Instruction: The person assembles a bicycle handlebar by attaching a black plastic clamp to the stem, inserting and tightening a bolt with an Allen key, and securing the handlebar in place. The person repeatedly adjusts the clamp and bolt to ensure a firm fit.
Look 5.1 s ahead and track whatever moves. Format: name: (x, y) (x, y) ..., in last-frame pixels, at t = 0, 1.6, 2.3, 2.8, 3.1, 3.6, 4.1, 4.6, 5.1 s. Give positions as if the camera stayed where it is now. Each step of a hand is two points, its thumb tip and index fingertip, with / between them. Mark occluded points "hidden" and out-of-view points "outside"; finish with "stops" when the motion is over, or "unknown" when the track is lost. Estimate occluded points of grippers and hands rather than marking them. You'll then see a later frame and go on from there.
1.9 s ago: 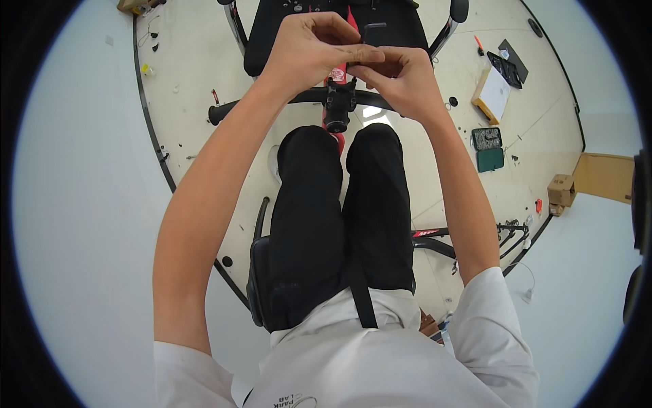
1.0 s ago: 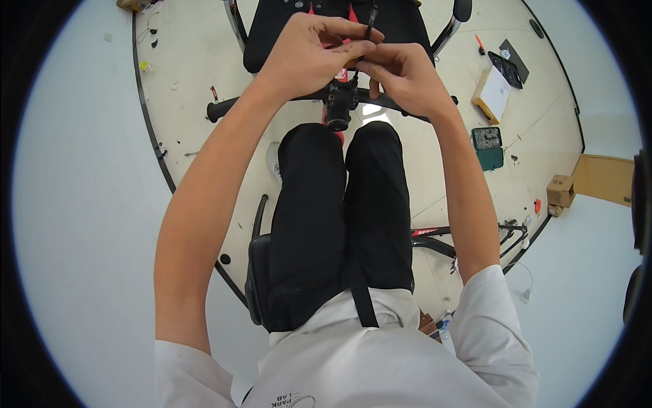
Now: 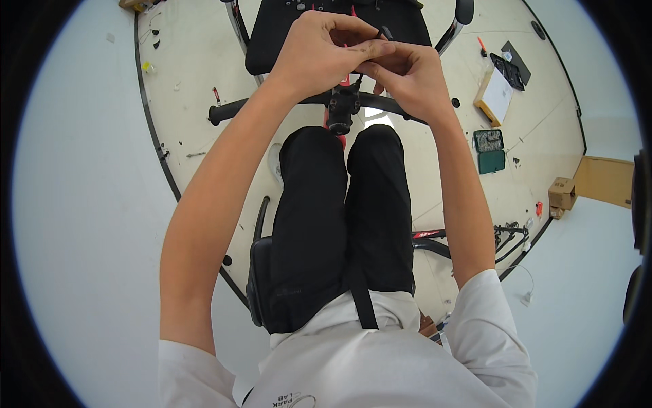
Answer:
black Allen key: (380, 37) (374, 46) (370, 39) (362, 38) (361, 52) (370, 43) (370, 44) (366, 50) (369, 42)
left hand: (384, 50)/(373, 40) (364, 56)/(364, 42) (368, 49)/(364, 38) (370, 51)/(361, 43) (363, 63)/(370, 50) (364, 55)/(362, 41) (363, 53)/(363, 41) (366, 55)/(373, 50) (368, 48)/(375, 43)
right hand: (362, 67)/(358, 56) (357, 73)/(360, 66) (350, 72)/(360, 68) (361, 73)/(354, 61) (358, 80)/(353, 65) (347, 76)/(359, 72) (357, 73)/(356, 67) (358, 79)/(348, 71) (356, 71)/(351, 65)

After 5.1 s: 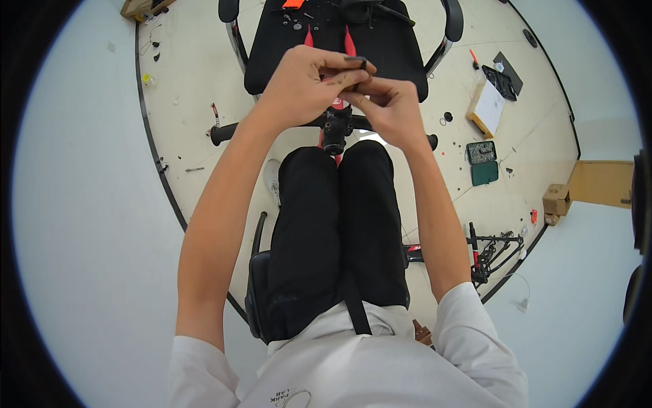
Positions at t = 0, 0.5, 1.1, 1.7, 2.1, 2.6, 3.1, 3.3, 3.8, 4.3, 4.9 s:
black Allen key: (362, 66) (343, 60) (363, 78) (334, 73) (330, 65) (332, 67) (340, 65) (339, 61) (341, 61) (348, 66) (331, 84)
left hand: (361, 73)/(367, 68) (339, 69)/(344, 64) (347, 84)/(347, 72) (329, 83)/(332, 73) (332, 77)/(337, 63) (332, 74)/(331, 64) (335, 74)/(333, 65) (338, 74)/(338, 66) (335, 71)/(333, 62) (340, 75)/(343, 64) (330, 75)/(336, 68)
right hand: (349, 94)/(344, 88) (330, 95)/(327, 89) (331, 99)/(335, 90) (331, 94)/(328, 88) (333, 94)/(328, 85) (327, 97)/(326, 84) (330, 92)/(334, 85) (328, 93)/(330, 85) (326, 90)/(341, 94) (335, 94)/(335, 89) (354, 107)/(368, 104)

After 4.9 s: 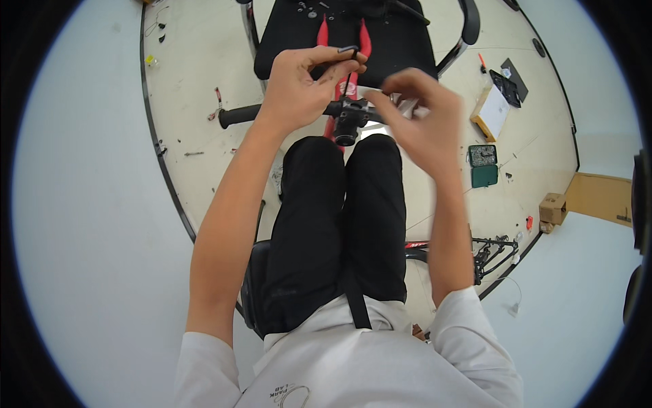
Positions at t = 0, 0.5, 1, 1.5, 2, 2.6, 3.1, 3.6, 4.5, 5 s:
black Allen key: (350, 73) (346, 74) (339, 69) (354, 60) (371, 56) (365, 57) (367, 56) (362, 62) (359, 69) (361, 73)
left hand: (350, 64)/(357, 58) (352, 68)/(358, 64) (343, 65)/(350, 59) (352, 68)/(355, 55) (360, 66)/(361, 57) (361, 67)/(359, 57) (356, 66)/(357, 55) (357, 71)/(362, 63) (355, 79)/(358, 67) (353, 86)/(357, 73)
right hand: (374, 98)/(388, 97) (438, 385)/(464, 366) (465, 386)/(494, 372) (356, 84)/(349, 75) (355, 83)/(357, 75) (349, 81)/(351, 81) (351, 82)/(347, 75) (348, 83)/(345, 77) (343, 98)/(344, 91) (345, 102)/(345, 93)

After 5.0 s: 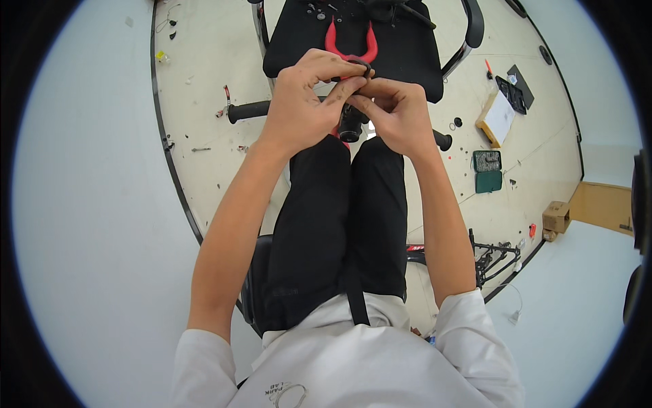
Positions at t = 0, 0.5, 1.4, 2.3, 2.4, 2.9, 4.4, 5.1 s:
black Allen key: (366, 71) (357, 74) (364, 77) (361, 72) (365, 74) (369, 75) (398, 80) (383, 81)
black handlebar with stem clamp: (351, 113) (351, 113) (352, 116) (351, 114) (352, 114) (355, 112) (366, 110) (362, 110)
left hand: (357, 83)/(362, 71) (358, 81)/(368, 70) (356, 88)/(359, 74) (360, 78)/(367, 69) (361, 79)/(368, 71) (365, 83)/(363, 73) (387, 86)/(388, 76) (382, 91)/(381, 80)
right hand: (350, 99)/(350, 90) (351, 101)/(350, 93) (353, 101)/(352, 90) (352, 102)/(348, 94) (354, 102)/(350, 95) (355, 103)/(354, 96) (378, 101)/(381, 98) (369, 104)/(372, 96)

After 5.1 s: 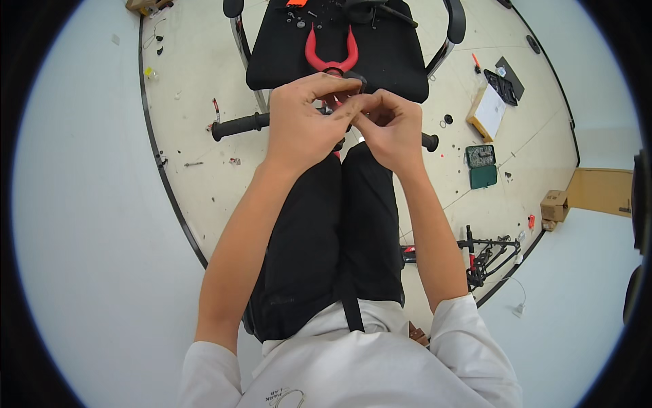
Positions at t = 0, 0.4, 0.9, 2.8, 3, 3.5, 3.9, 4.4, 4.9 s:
black Allen key: (361, 87) (357, 85) (364, 92) (364, 91) (360, 100) (363, 100) (362, 96) (362, 97) (354, 93)
left hand: (360, 98)/(357, 87) (359, 98)/(361, 87) (357, 101)/(362, 90) (352, 91)/(361, 81) (355, 93)/(366, 84) (363, 111)/(361, 98) (358, 107)/(360, 97) (360, 105)/(363, 94) (353, 99)/(358, 91)
right hand: (349, 112)/(351, 103) (352, 113)/(350, 105) (350, 117)/(351, 108) (389, 96)/(375, 79) (390, 101)/(376, 85) (362, 80)/(362, 74) (363, 79)/(361, 72) (372, 87)/(390, 84) (381, 68)/(363, 71)

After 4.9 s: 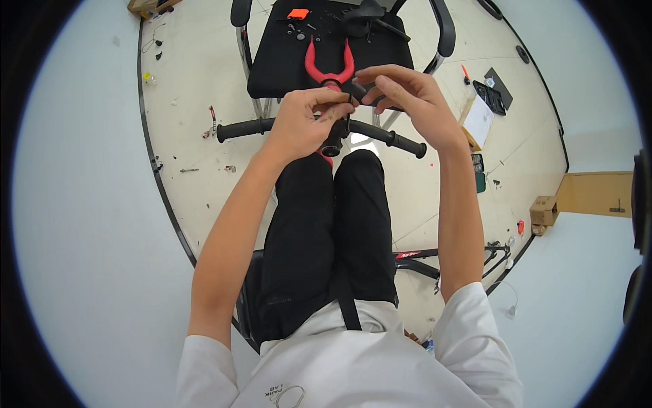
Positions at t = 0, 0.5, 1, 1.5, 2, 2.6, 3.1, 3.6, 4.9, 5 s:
black Allen key: (350, 104) (367, 120) (361, 113) (344, 106) (355, 102) (354, 101) hidden hidden hidden (352, 121)
left hand: (349, 109)/(354, 102) (354, 128)/(358, 124) (346, 123)/(352, 121) (343, 119)/(351, 112) (346, 119)/(353, 109) (345, 122)/(356, 115) (349, 126)/(353, 123) (351, 127)/(359, 122) (320, 122)/(326, 111) (314, 122)/(319, 111)
right hand: (376, 82)/(359, 84) (377, 123)/(353, 109) (361, 117)/(356, 107) (347, 88)/(359, 98) (355, 92)/(356, 93) (361, 107)/(347, 87) (373, 94)/(355, 94) (371, 95)/(370, 87) (362, 100)/(360, 94) (362, 120)/(361, 116)

